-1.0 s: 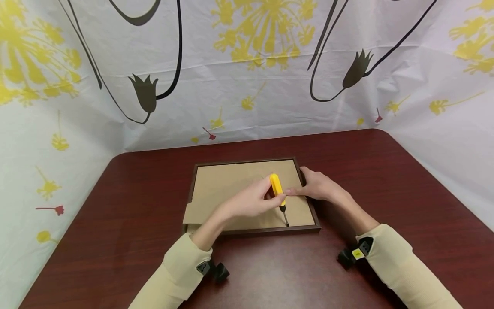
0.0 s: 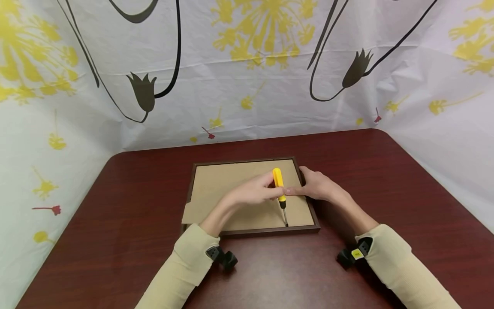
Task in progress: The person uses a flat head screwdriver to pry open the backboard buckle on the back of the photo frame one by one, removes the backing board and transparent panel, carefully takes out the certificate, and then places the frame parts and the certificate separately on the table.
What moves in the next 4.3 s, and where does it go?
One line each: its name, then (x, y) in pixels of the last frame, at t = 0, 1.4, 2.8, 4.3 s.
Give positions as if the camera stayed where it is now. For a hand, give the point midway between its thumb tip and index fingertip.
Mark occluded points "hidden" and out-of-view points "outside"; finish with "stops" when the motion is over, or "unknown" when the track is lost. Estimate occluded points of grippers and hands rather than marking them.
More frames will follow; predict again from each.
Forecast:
yellow-handled screwdriver: (282, 197) (282, 202) (263, 187) (178, 186)
left hand: (288, 192) (289, 202) (270, 180) (187, 168)

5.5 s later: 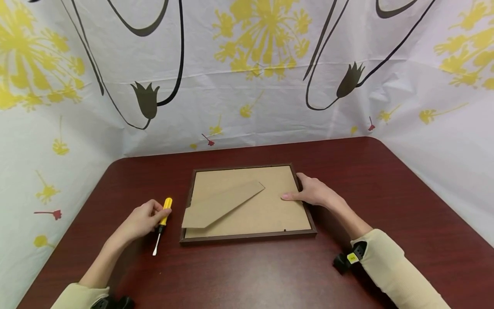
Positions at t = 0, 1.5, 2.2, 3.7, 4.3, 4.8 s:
brown backing board with stand: (247, 200) (247, 200) (247, 200) (246, 200) (247, 197) (257, 198)
left hand: (171, 212) (169, 206) (186, 187) (197, 193) stops

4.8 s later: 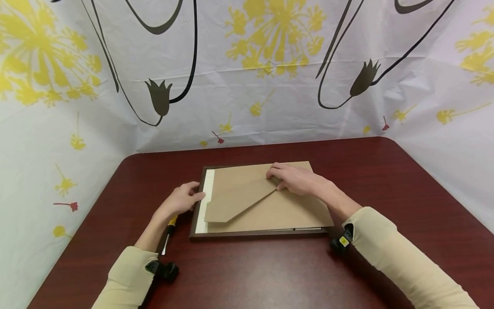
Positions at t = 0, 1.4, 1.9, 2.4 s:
right hand: (276, 183) (318, 185) (319, 191) unknown

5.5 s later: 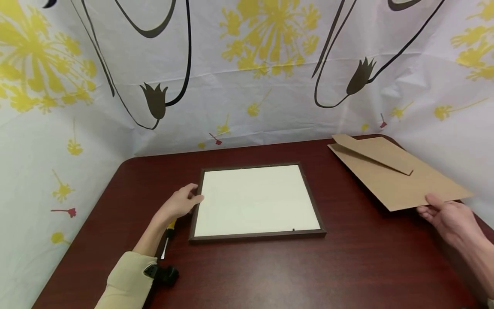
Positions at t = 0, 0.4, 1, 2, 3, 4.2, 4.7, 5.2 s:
cream paper certificate: (254, 200) (254, 200) (254, 200) (256, 203) (257, 204) (257, 205) (262, 210) (265, 202)
dark wooden photo frame with clear panel: (255, 201) (255, 201) (255, 201) (257, 204) (257, 205) (258, 206) (261, 212) (264, 212)
left hand: (204, 191) (204, 192) (204, 192) (205, 194) (212, 190) (212, 194) (215, 197) (226, 189)

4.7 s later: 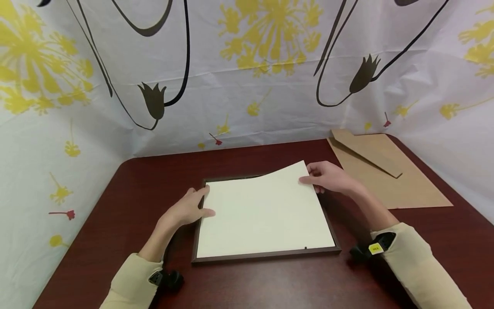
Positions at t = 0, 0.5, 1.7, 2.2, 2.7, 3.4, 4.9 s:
cream paper certificate: (262, 212) (265, 204) (252, 211) (249, 203) (245, 177) (235, 163) (253, 162)
left hand: (215, 199) (226, 191) (270, 201) (260, 196) (232, 180) (188, 159) (206, 168)
right hand: (309, 181) (307, 163) (266, 191) (264, 193) (281, 171) (292, 159) (311, 161)

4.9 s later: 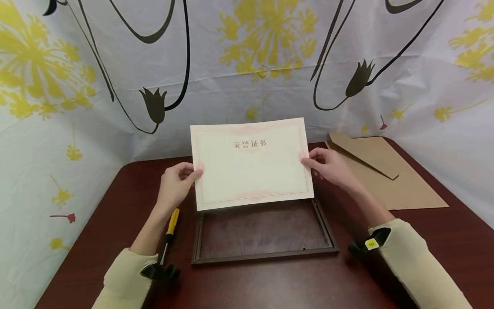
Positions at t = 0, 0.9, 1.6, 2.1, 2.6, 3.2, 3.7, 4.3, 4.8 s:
cream paper certificate: (252, 164) (256, 174) (263, 164) (272, 153) (278, 162) (286, 169) stops
left hand: (205, 171) (213, 175) (219, 170) (228, 161) (235, 171) (245, 182) (250, 186) (245, 180) (227, 181)
right hand: (309, 163) (305, 170) (314, 161) (324, 151) (328, 158) (335, 164) (338, 164) (340, 164) (327, 168)

